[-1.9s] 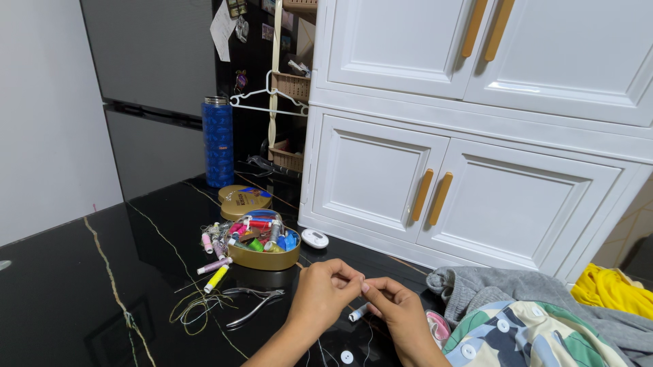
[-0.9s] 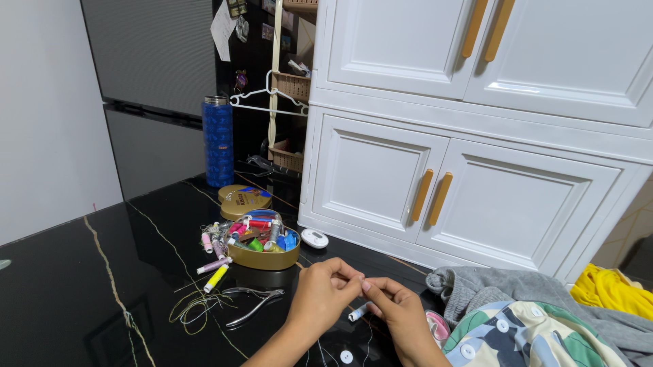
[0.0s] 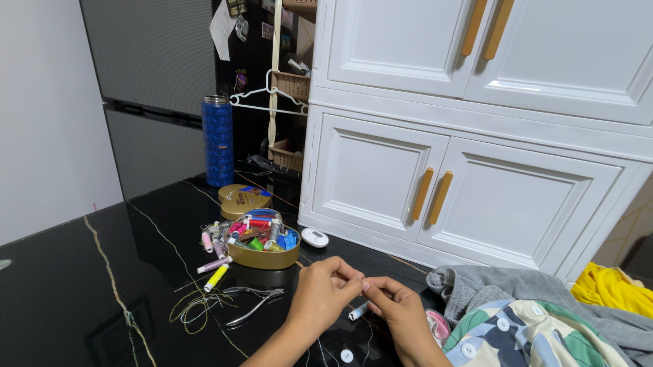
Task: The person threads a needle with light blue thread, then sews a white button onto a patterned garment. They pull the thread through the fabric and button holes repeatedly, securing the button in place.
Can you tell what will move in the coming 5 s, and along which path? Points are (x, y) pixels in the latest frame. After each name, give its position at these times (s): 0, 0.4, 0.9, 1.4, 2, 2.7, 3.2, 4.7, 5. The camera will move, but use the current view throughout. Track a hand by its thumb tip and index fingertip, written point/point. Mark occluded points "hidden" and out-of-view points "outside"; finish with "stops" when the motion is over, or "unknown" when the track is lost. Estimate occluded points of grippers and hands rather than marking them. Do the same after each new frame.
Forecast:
light blue thread strand: (322, 350) (323, 350) (323, 349) (323, 348) (323, 348) (323, 347) (308, 308) hidden (301, 314)
left hand: (362, 279)/(354, 281) (362, 279)/(354, 281) (363, 278)/(355, 281) (363, 278)/(354, 280) (362, 278)/(354, 280) (360, 277)/(356, 278) (307, 229)/(307, 232) (192, 193)/(198, 194) (196, 191)/(204, 190)
right hand: (366, 287)/(360, 288) (367, 286)/(361, 288) (366, 287)/(360, 288) (366, 285)/(360, 287) (365, 286)/(359, 288) (365, 284)/(359, 286) (373, 272)/(374, 266) (204, 273)/(204, 239) (255, 226)/(257, 226)

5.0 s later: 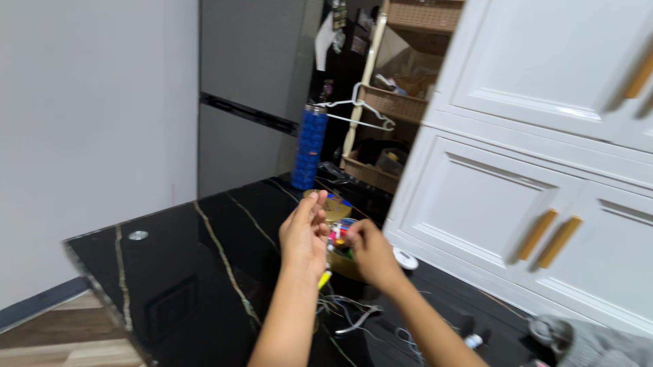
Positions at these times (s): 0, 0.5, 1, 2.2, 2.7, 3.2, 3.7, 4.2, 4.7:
light blue thread strand: (404, 336) (395, 340) (402, 350) (411, 345) (406, 342) (386, 343) (402, 340) (406, 342) (408, 343)
left hand: (314, 195)/(317, 195) (429, 256)/(434, 260) (528, 341)/(520, 338) (534, 341)/(527, 341) (519, 338)/(513, 337) (494, 306)/(489, 306) (518, 338)/(512, 336) (519, 331)/(512, 330) (519, 332)/(512, 331)
right hand: (350, 235)/(350, 235) (466, 304)/(453, 294) (510, 350)/(495, 340) (517, 349)/(503, 341) (506, 351)/(495, 346) (501, 351)/(489, 343) (513, 349)/(498, 339) stops

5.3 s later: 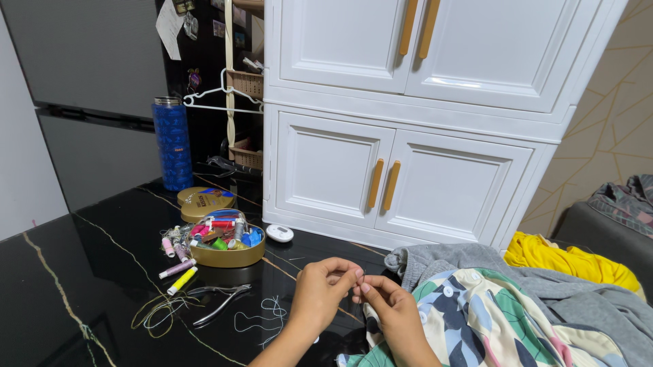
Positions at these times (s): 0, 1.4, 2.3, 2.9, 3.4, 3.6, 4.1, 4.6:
sewing needle: (363, 278) (361, 278) (360, 279) (354, 288) (351, 288) (352, 286) (398, 248) (454, 147)
light blue thread strand: (271, 310) (271, 310) (271, 310) (271, 308) (271, 308) (270, 308) (358, 255) (383, 219)
left hand: (357, 271)/(357, 273) (355, 271)/(356, 272) (357, 272)/(356, 274) (352, 281)/(351, 284) (344, 274)/(352, 282) (336, 265)/(346, 271) (313, 248)/(320, 256) (329, 257)/(342, 257)
right hand: (364, 287)/(355, 283) (362, 287)/(353, 284) (360, 287)/(352, 285) (355, 296)/(348, 296) (354, 296)/(348, 293) (354, 295)/(349, 293) (404, 259)/(393, 256) (464, 163)/(447, 159)

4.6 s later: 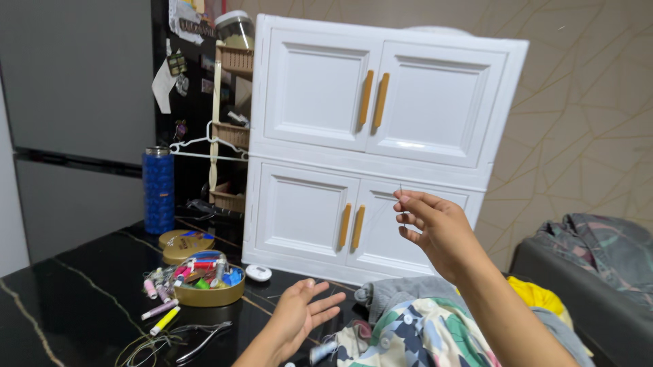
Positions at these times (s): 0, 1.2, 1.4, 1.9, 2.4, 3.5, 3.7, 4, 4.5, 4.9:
light blue thread spool: (322, 351) hidden hidden (260, 319) (253, 322) hidden hidden hidden hidden (299, 317)
sewing needle: (400, 190) (480, 223) (511, 207) (523, 203) (511, 203) hidden hidden hidden hidden hidden
light blue thread strand: (352, 246) (374, 253) (389, 246) (387, 248) (380, 252) (328, 314) (323, 301) (317, 315) (295, 310) (301, 311)
left hand: (308, 280)/(319, 282) (269, 278)/(265, 281) (274, 289)/(274, 291) (265, 285)/(261, 286) (255, 295)/(253, 305) (252, 314)/(265, 304) (261, 303)/(274, 295) (285, 306)/(293, 300) (288, 311)/(287, 306) (288, 312)/(283, 303)
right hand: (406, 201)/(397, 198) (488, 230)/(477, 227) (516, 218)/(507, 215) (528, 214)/(520, 209) (515, 211)/(508, 210) (542, 337)/(534, 333) (554, 329)/(548, 324) (463, 315)/(463, 298) (302, 310)/(300, 314) (314, 309)/(311, 311)

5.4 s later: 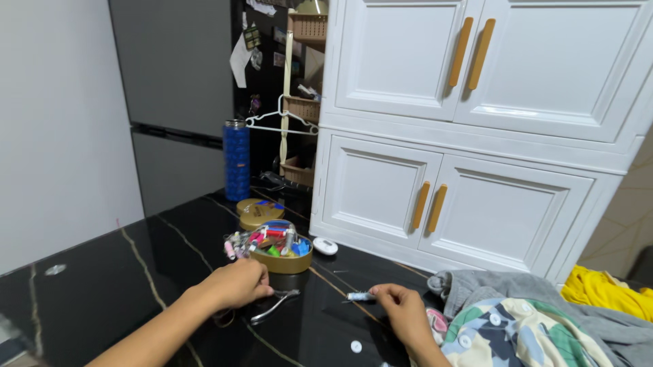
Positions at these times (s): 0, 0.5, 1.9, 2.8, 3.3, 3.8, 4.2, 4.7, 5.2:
light blue thread spool: (359, 297) (362, 297) (367, 285) (367, 283) (362, 283) (328, 289) stops
metal nippers: (273, 303) (292, 288) (363, 305) (364, 306) (346, 284) (311, 279) (304, 288) (294, 302) (294, 302)
light blue thread strand: (367, 294) (368, 291) (373, 287) (372, 287) (381, 284) (391, 267) (435, 311) (482, 324) (499, 322)
left hand: (271, 296)/(259, 290) (283, 297)/(277, 281) (364, 289)/(366, 315) (364, 289)/(365, 311) (348, 275)/(347, 298) (296, 301)/(291, 288) (317, 302)/(307, 279) (486, 329)/(476, 330) (490, 349)/(496, 333)
right hand: (376, 290)/(371, 294) (379, 288)/(373, 292) (383, 283)/(376, 289) (383, 283)/(375, 288) (385, 282)/(379, 287) (404, 269)/(395, 274) (448, 312)/(438, 315) (489, 329)/(481, 329) (508, 324)/(487, 318)

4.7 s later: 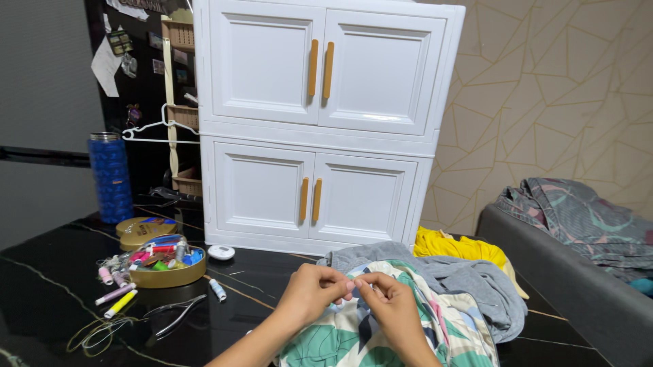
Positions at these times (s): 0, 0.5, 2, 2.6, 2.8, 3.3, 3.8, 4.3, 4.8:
light blue thread strand: (353, 283) (364, 278) (352, 284) (367, 292) (359, 297) (359, 289) (347, 280) hidden hidden
patterned garment: (393, 319) (393, 319) (393, 319) (393, 319) (393, 319) (393, 319) (393, 319) (370, 318) (373, 331)
left hand: (352, 285)/(348, 289) (353, 298)/(355, 285) (349, 278)/(349, 282) (366, 301)/(363, 290) (361, 305)/(355, 294) (354, 294)/(351, 290) (332, 279)/(329, 277) (325, 281)/(322, 279) (327, 289)/(323, 284)
right hand: (360, 286)/(356, 289) (374, 280)/(361, 279) (358, 287)/(357, 290) (372, 286)/(364, 302) (363, 291)/(359, 310) (363, 286)/(359, 313) (368, 284)/(365, 290) (355, 286)/(354, 270) (344, 292)/(339, 297)

